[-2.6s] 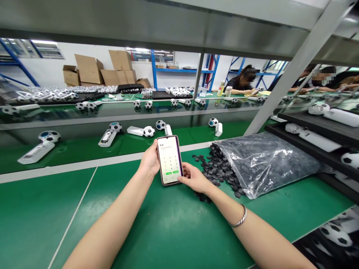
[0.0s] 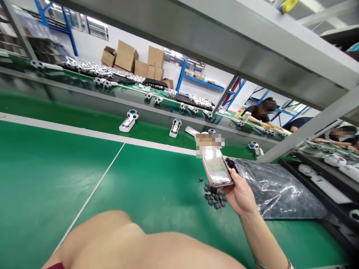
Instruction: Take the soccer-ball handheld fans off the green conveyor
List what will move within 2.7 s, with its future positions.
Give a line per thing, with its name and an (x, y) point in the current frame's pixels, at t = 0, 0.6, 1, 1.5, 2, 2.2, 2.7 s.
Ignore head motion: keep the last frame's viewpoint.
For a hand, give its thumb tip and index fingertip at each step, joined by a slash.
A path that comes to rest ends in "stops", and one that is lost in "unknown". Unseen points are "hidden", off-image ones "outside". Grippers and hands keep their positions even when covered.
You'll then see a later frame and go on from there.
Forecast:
smartphone in pink case: (215, 164) (203, 158) (193, 161) stops
right hand: (230, 168)/(222, 163) (217, 165)/(209, 161) (205, 167)/(197, 164) (197, 174)/(193, 164) (194, 178)/(194, 167) (195, 176)/(193, 167) (201, 172)/(195, 165)

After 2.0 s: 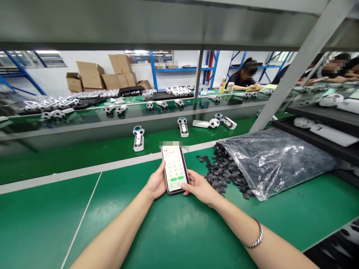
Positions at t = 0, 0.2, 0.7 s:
right hand: (180, 185)/(179, 171) (180, 183)/(179, 171) (184, 178)/(178, 170)

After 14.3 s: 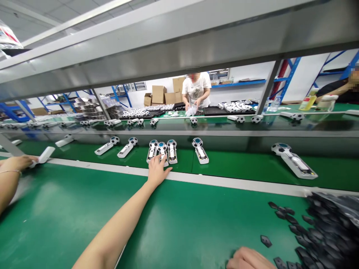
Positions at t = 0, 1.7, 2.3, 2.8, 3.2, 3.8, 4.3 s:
white soccer-ball handheld fan: (152, 151) (177, 152) (187, 152) (195, 153) (204, 153) (214, 154) (223, 155)
left hand: (169, 167)/(166, 155) (181, 166)/(190, 159) (187, 163)/(192, 155) (196, 167)/(196, 156) (207, 168)/(206, 157) (218, 170)/(216, 158) (219, 168)/(215, 153)

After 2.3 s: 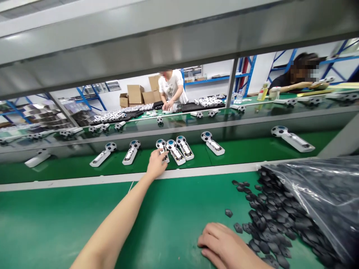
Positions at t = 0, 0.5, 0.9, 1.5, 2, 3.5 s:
white soccer-ball handheld fan: (163, 150) (171, 150) (179, 149) (188, 148) (196, 148) (196, 148)
left hand: (164, 161)/(168, 152) (174, 163)/(172, 153) (184, 163)/(181, 152) (193, 163)/(191, 152) (194, 160)/(189, 147) (191, 159)/(186, 150)

